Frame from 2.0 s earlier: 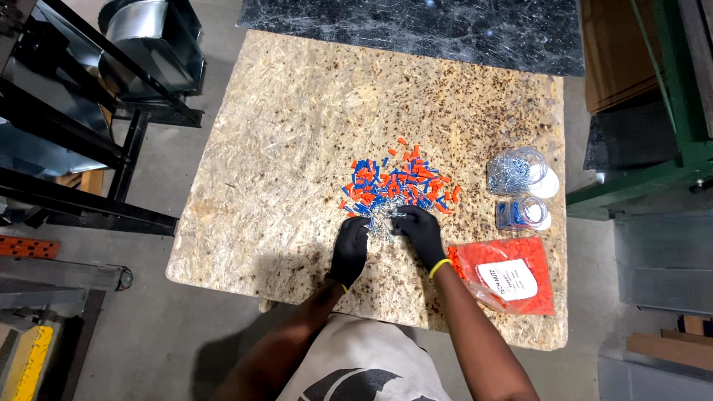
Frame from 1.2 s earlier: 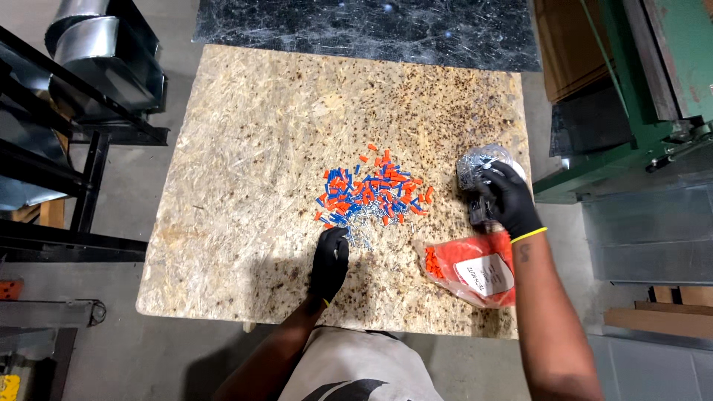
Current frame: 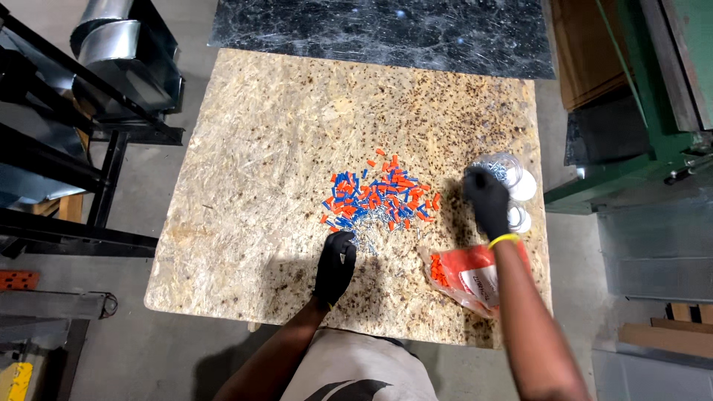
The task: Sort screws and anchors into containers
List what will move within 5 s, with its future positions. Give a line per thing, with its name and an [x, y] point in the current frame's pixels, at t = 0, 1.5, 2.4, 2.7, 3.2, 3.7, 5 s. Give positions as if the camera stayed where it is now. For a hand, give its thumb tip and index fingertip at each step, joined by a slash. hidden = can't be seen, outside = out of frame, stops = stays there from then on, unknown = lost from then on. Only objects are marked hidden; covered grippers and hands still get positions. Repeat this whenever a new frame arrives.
handful of orange wire connectors: hidden [372, 256] [376, 266] [369, 254] [379, 256] [378, 256] [418, 270]
left hand: [350, 243]/[352, 233] [355, 210]/[358, 202] [349, 204]/[350, 197] [362, 226]/[365, 215] [351, 226]/[354, 209] [347, 218]/[351, 213] [380, 245]/[388, 238]
right hand: [467, 178]/[467, 172] [376, 249]/[372, 246] [379, 249]/[369, 244] [379, 237]/[367, 230] [387, 245]/[375, 237] [384, 245]/[370, 239] [421, 262]/[414, 250]

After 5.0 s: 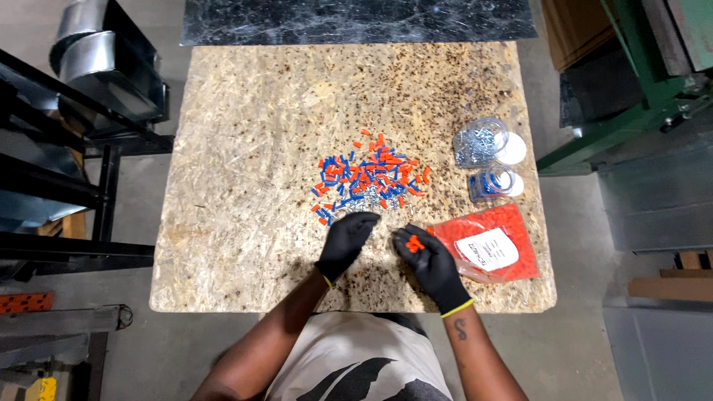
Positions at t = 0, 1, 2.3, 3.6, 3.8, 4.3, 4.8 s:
handful of orange wire connectors: [414, 244] [455, 241] hidden hidden hidden hidden hidden
bunch of silver screws: hidden hidden [355, 225] [356, 218] [366, 212] [428, 180] [492, 134]
left hand: [371, 223]/[379, 215] [434, 258]/[449, 224] [341, 234]/[347, 221] [327, 233]/[331, 218] stops
right hand: [416, 236]/[408, 226] [460, 248]/[450, 238] [359, 242]/[365, 215] [355, 218]/[353, 218] [358, 219]/[358, 216] [419, 180]/[418, 173] [487, 146]/[488, 137]

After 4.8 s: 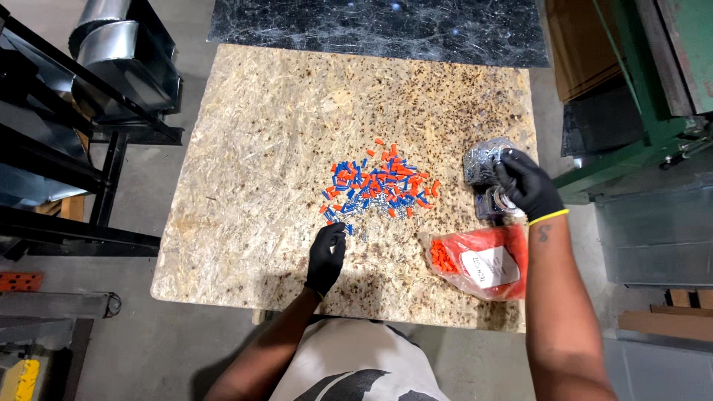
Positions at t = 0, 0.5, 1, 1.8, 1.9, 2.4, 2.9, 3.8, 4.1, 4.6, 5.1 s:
handful of blue anchors: hidden hidden hidden hidden [348, 230] [366, 243] [375, 257] stops
left hand: [341, 236]/[343, 224] [341, 237]/[342, 224] [340, 236]/[340, 225] [348, 229]/[353, 216] [345, 230]/[349, 217] [356, 238]/[359, 225] [350, 230]/[353, 225] [369, 238]/[367, 238] [356, 210]/[352, 199] [354, 202]/[357, 191] [353, 199]/[359, 188]
right hand: [500, 166]/[501, 158] [502, 162]/[510, 145] [450, 184]/[446, 185] [362, 247]/[357, 244] [360, 247]/[354, 244] [373, 239]/[358, 234] [384, 242]/[366, 238] stops

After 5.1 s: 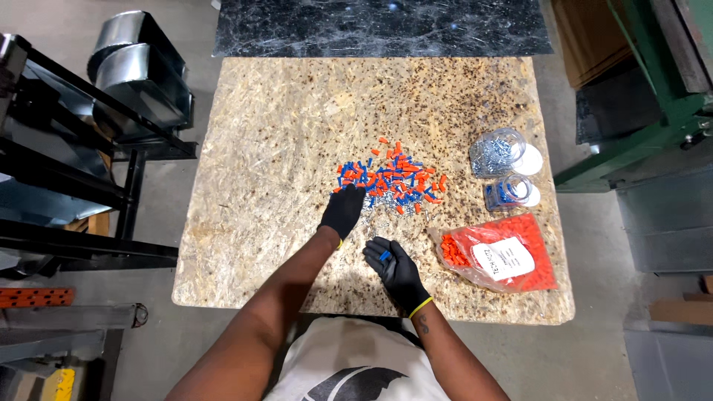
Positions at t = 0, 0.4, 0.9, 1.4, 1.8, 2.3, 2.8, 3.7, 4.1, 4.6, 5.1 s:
handful of blue anchors: [385, 256] [384, 256] [384, 257] [385, 255] [413, 269] [426, 252] [542, 192] hidden hidden hidden hidden
left hand: [358, 198]/[363, 187] [357, 196]/[361, 186] [360, 198]/[355, 191] [389, 246]/[392, 238] [403, 238]/[405, 233] [396, 235]/[401, 231] [349, 238]/[350, 234] [334, 219]/[338, 207] [325, 227]/[334, 209] [329, 223]/[330, 214] [324, 225]/[321, 215]
right hand: [391, 240]/[375, 237] [390, 239]/[373, 236] [392, 240]/[375, 237] [393, 240]/[380, 234] [423, 259]/[409, 248] [443, 245]/[428, 233] [578, 189]/[545, 169] [513, 185]/[505, 182] [382, 245]/[375, 245] [341, 237]/[342, 226] [340, 233]/[338, 227]

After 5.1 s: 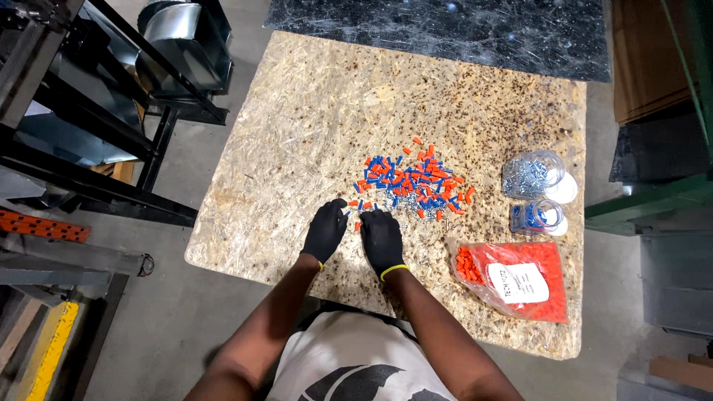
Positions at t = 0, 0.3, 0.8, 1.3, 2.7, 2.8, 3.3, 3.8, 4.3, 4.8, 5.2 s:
blue plastic anchors: [374, 207] [375, 207] [383, 225] [484, 224] hidden hidden hidden hidden hidden hidden hidden
left hand: [346, 215]/[345, 205] [343, 215]/[341, 205] [373, 223]/[373, 215] [369, 220]/[369, 210] [352, 206]/[361, 199] [351, 204]/[358, 199] [369, 203]/[374, 195] [388, 219]/[389, 215] [370, 190]/[371, 179] [373, 187]/[380, 181] [378, 194]/[382, 190]
right hand: [361, 225]/[360, 220] [362, 222]/[365, 222] [385, 225]/[381, 220] [489, 212]/[487, 208] [405, 233]/[389, 229] [400, 234]/[385, 230] [401, 227]/[388, 221] [399, 227]/[386, 221] [405, 233]/[392, 226] stops

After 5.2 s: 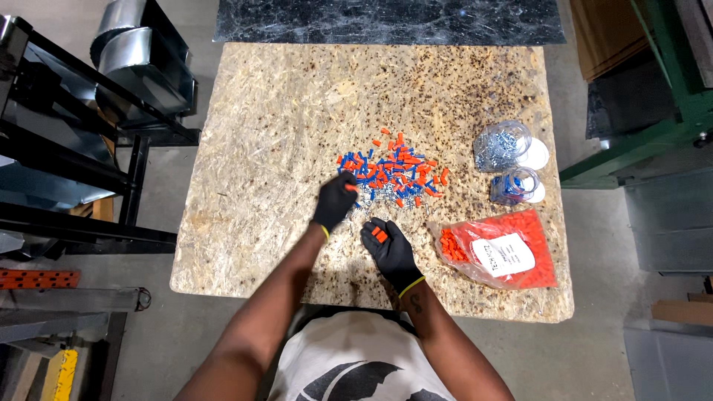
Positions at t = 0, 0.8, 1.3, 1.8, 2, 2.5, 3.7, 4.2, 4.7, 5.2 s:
handful of orange wire connectors: [379, 234] [385, 232] [401, 235] [464, 240] [461, 237] hidden hidden hidden hidden hidden
bunch of silver screws: hidden hidden hidden hidden hidden [364, 225] [364, 225] [363, 224] [377, 223] [450, 185]
left hand: [354, 191]/[358, 187] [351, 193]/[347, 179] [389, 215]/[391, 206] [388, 240]/[394, 234] [386, 247]/[390, 241] [342, 231]/[344, 216] [347, 223]/[348, 206] [340, 223]/[346, 213] [341, 223]/[347, 212] [346, 225]/[352, 215]
right hand: [388, 221]/[373, 217] [397, 220]/[383, 214] [410, 224]/[398, 218] [463, 241]/[457, 228] [459, 241]/[457, 232] [409, 262]/[407, 242] [355, 230]/[365, 210] [362, 230]/[363, 232] [373, 224]/[371, 223] [459, 178]/[455, 179]

